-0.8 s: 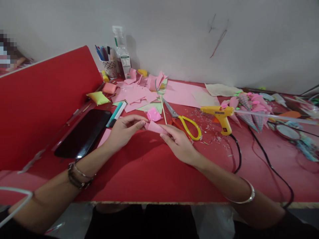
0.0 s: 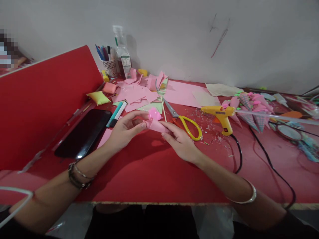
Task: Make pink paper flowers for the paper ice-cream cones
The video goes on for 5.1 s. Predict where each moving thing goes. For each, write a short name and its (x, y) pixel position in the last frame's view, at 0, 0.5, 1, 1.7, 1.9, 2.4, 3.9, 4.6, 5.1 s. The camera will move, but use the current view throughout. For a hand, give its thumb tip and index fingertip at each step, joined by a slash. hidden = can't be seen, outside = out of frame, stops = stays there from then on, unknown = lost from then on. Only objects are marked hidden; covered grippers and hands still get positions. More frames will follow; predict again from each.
pink rolled paper flower: (158, 127) (153, 134) (155, 143) (149, 133) (149, 131) (148, 130) (146, 127) (147, 126) (148, 125)
left hand: (147, 123)/(150, 117) (155, 139)/(159, 130) (161, 149)/(165, 140) (156, 139)/(155, 141) (158, 140)/(160, 138) (159, 141)/(159, 139) (157, 138)/(156, 134) (157, 137)/(156, 142) (156, 136)/(155, 142)
right hand: (162, 133)/(155, 122) (157, 139)/(152, 133) (154, 148)/(151, 145) (151, 147)/(156, 154) (152, 147)/(157, 154) (154, 145)/(156, 152) (155, 144)/(158, 153) (155, 142)/(159, 153) (155, 142)/(156, 152)

